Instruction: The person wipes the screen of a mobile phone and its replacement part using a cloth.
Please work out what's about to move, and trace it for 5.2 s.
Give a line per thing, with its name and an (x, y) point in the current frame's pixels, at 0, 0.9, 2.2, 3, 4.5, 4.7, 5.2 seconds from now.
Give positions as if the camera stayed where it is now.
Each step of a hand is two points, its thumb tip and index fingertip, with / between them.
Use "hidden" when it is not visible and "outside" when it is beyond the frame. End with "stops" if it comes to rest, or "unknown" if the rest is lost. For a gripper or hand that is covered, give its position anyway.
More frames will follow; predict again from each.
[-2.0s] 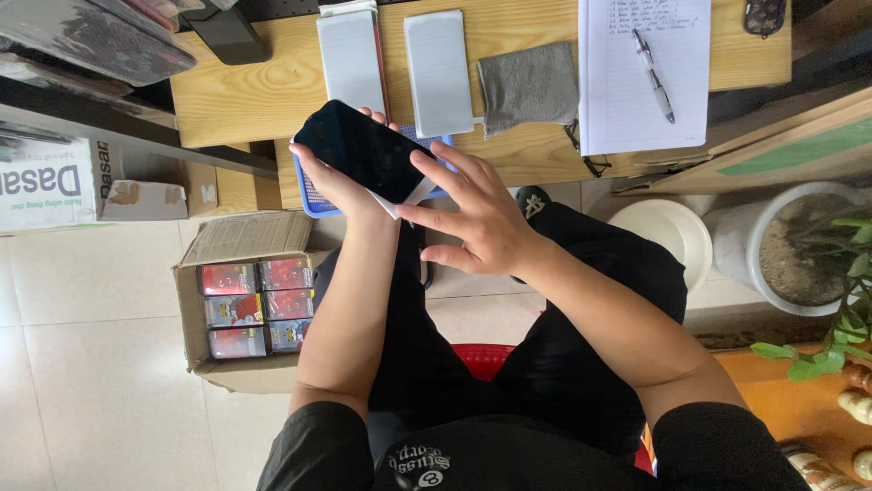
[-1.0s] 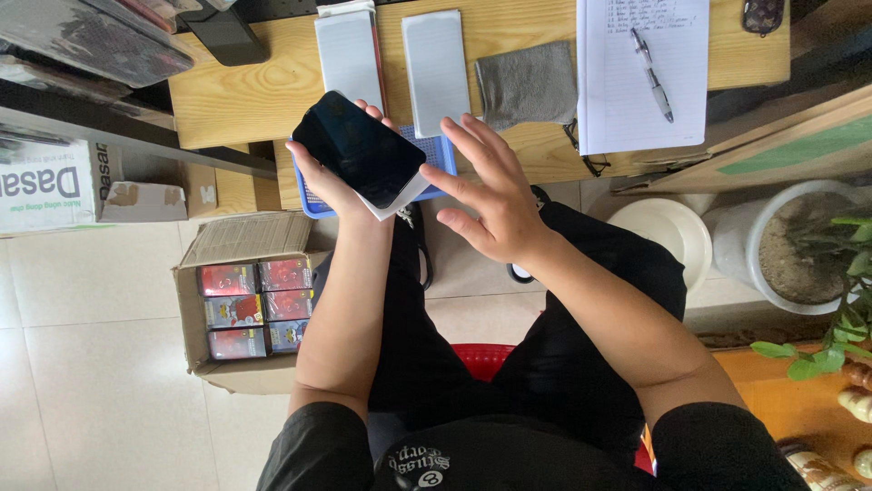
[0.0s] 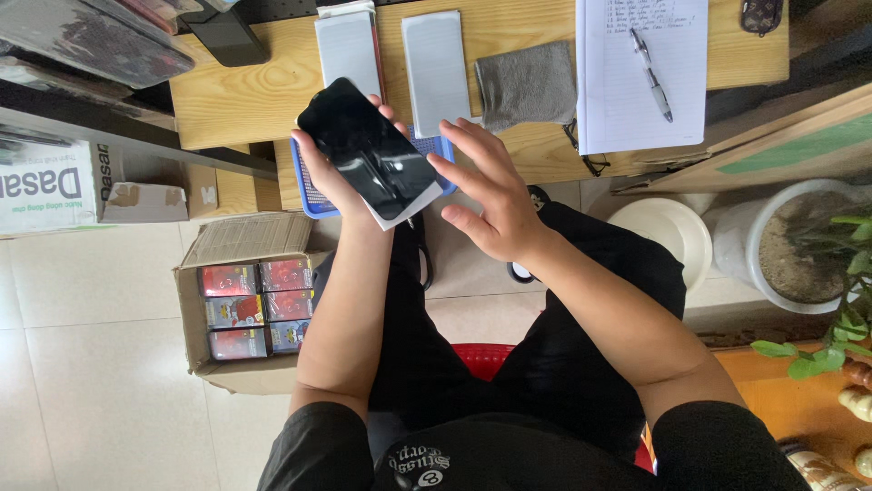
black glass screen protector: (365, 149) (433, 178) (462, 155) (484, 169) (490, 173) (504, 173) (528, 158)
white paper sleeve with handwriting: (413, 206) (406, 252) (441, 186) (463, 173) (469, 173) (467, 173) (443, 155)
left hand: (296, 134)/(360, 105) (389, 131)/(470, 124) (444, 159)/(450, 98) (502, 215)/(482, 115) (516, 213)/(487, 117) (515, 210)/(487, 116) (474, 157)/(454, 112)
right hand: (442, 216)/(426, 162) (486, 172)/(475, 113) (479, 198)/(445, 159) (515, 171)/(495, 105) (502, 156)/(492, 103) (523, 138)/(499, 100) (579, 97)/(511, 84)

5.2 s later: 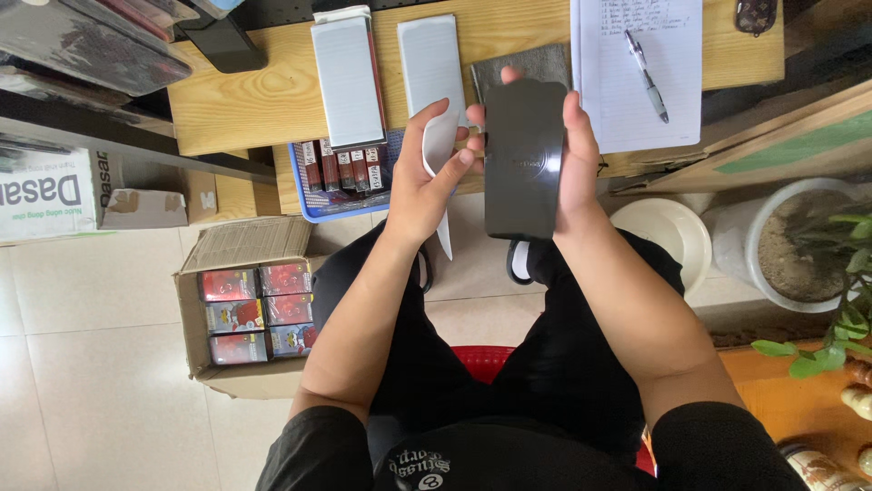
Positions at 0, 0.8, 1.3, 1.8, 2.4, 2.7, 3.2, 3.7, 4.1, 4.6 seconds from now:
black glass screen protector: (523, 160) (520, 162) (516, 161) (502, 155) (472, 154) (449, 153) (441, 157) (440, 155) (445, 155) (471, 154)
white paper sleeve with handwriting: (439, 157) (440, 158) (441, 158) (450, 161) (443, 152) (444, 252) (440, 259) (448, 254) (453, 250) (451, 226)
left hand: (469, 159)/(449, 114) (466, 156)/(456, 116) (465, 152)/(457, 116) (481, 161)/(458, 114) (461, 160)/(472, 120) (403, 145)/(474, 138) (393, 149)/(467, 142) (395, 143)/(474, 129) (405, 136)/(484, 130) (462, 161)/(477, 132)
right hand: (573, 98)/(505, 86) (574, 114)/(500, 98) (572, 102)/(497, 89) (526, 129)/(516, 77) (524, 128)/(511, 77) (523, 130)/(476, 126) (497, 141)/(467, 168) (495, 134)/(474, 140) (492, 133)/(473, 113) (493, 139)/(483, 104)

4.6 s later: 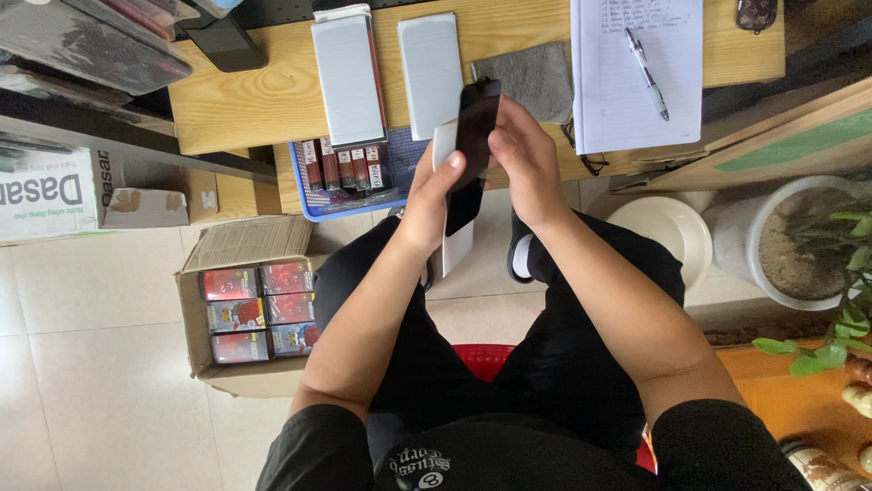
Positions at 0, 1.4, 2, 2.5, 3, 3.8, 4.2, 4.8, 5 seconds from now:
black glass screen protector: (471, 153) (510, 153) (580, 98) (552, 106) (558, 108) (503, 141) (468, 128) hidden hidden
white paper sleeve with handwriting: (451, 225) (461, 158) (461, 148) (456, 155) (460, 160) (470, 170) (458, 199) stops
left hand: (462, 160)/(477, 131) (470, 155)/(465, 180) (466, 155)/(450, 179) (465, 159)/(467, 142) (468, 161)/(474, 144) (486, 169)/(486, 154) (465, 155)/(466, 168) (458, 147)/(460, 155) (462, 148)/(462, 150)
right hand: (493, 138)/(483, 104) (520, 148)/(510, 89) (665, 75)/(633, 40) (628, 76)/(613, 52) (612, 80)/(629, 56) (516, 120)/(565, 70) (462, 158)/(476, 112) (471, 173)/(467, 141) (468, 175)/(470, 147)

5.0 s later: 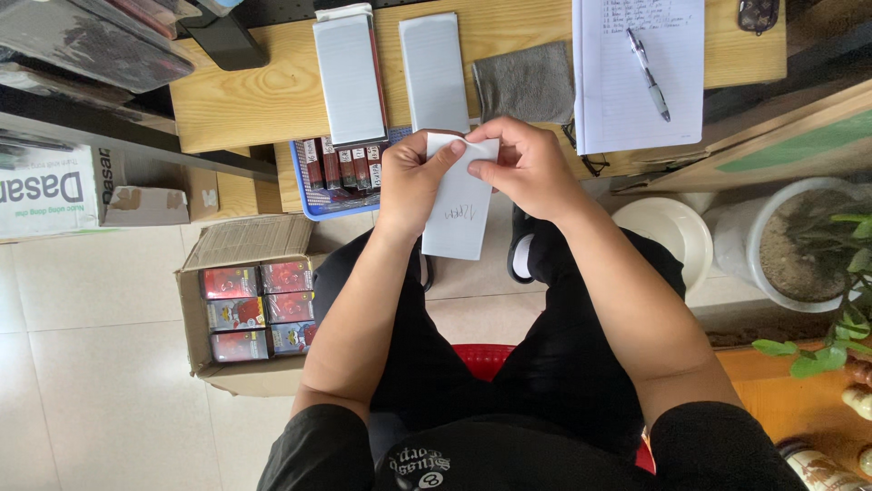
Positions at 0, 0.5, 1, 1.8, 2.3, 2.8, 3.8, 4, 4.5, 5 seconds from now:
white paper sleeve with handwriting: (459, 196) (457, 174) (413, 171) (514, 153) (475, 196) (429, 153) (348, 79) (346, 74) stops
left hand: (463, 147)/(463, 150) (450, 138)/(449, 142) (336, 107)/(356, 119) (493, 169)/(481, 172) (462, 152)/(463, 178) (372, 113)/(390, 118) (324, 114)/(337, 91) (344, 117)/(336, 93) (384, 113)/(340, 94) (388, 114)/(340, 92)
right hand: (470, 175)/(472, 147) (472, 157)/(473, 127) (430, 234)/(437, 244) (557, 92)/(552, 125) (487, 139)/(489, 157) (453, 174)/(455, 197) (459, 166)/(464, 187) (456, 168)/(463, 196) (457, 182)/(478, 203) (460, 185)/(492, 200)

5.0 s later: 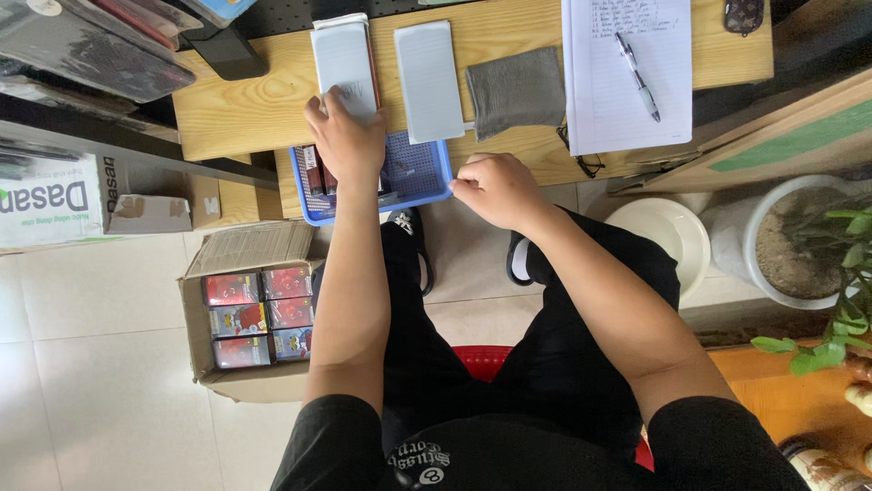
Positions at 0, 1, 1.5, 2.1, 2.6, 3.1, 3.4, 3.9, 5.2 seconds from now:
plain white paper sleeve: (429, 82) (435, 92) (462, 93) (417, 153) (429, 156) (484, 192) (509, 214) (523, 226) (438, 129)
black glass screen protector: hidden hidden hidden hidden (425, 68) (498, 104) (532, 118) (594, 87) (475, 174)
left hand: (384, 118)/(338, 98) (441, 146)/(449, 158) (438, 130)/(450, 136) (370, 120)/(470, 115) (380, 127)/(485, 139) (447, 150)/(532, 157) (470, 163)/(562, 176) (503, 178)/(579, 201) (444, 152)/(501, 136)
right hand: (455, 186)/(486, 200) (479, 161)/(485, 168) (476, 151)/(475, 165) (443, 203)/(448, 216) (446, 194)/(446, 198) (540, 116)/(484, 85) (590, 116)/(517, 83) (680, 43)/(627, 7) (525, 102)/(492, 96)

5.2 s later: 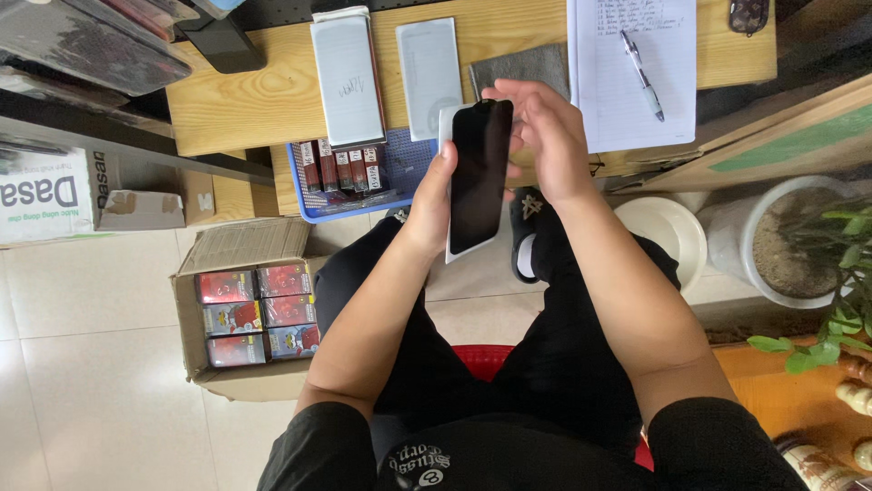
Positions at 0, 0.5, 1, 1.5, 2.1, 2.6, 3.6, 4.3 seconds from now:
plain white paper sleeve: (447, 130) (433, 121) (424, 254) (426, 256) (427, 111) (389, 98) (408, 235) (393, 95)
black glass screen protector: (480, 175) (468, 167) (445, 180) (453, 179) (465, 175) (437, 157) (410, 148) (434, 158)
left hand: (449, 152)/(506, 135) (441, 143)/(492, 121) (393, 135)/(481, 155) (402, 133)/(483, 139) (428, 132)/(486, 137) (389, 122)/(456, 109) (355, 112)/(434, 105) (391, 119)/(460, 111)
right hand: (532, 102)/(498, 95) (517, 110)/(494, 94) (510, 112)/(483, 111) (514, 112)/(488, 110) (506, 153)/(489, 88) (453, 224)/(418, 172) (437, 253)/(406, 194) (439, 242)/(404, 186)

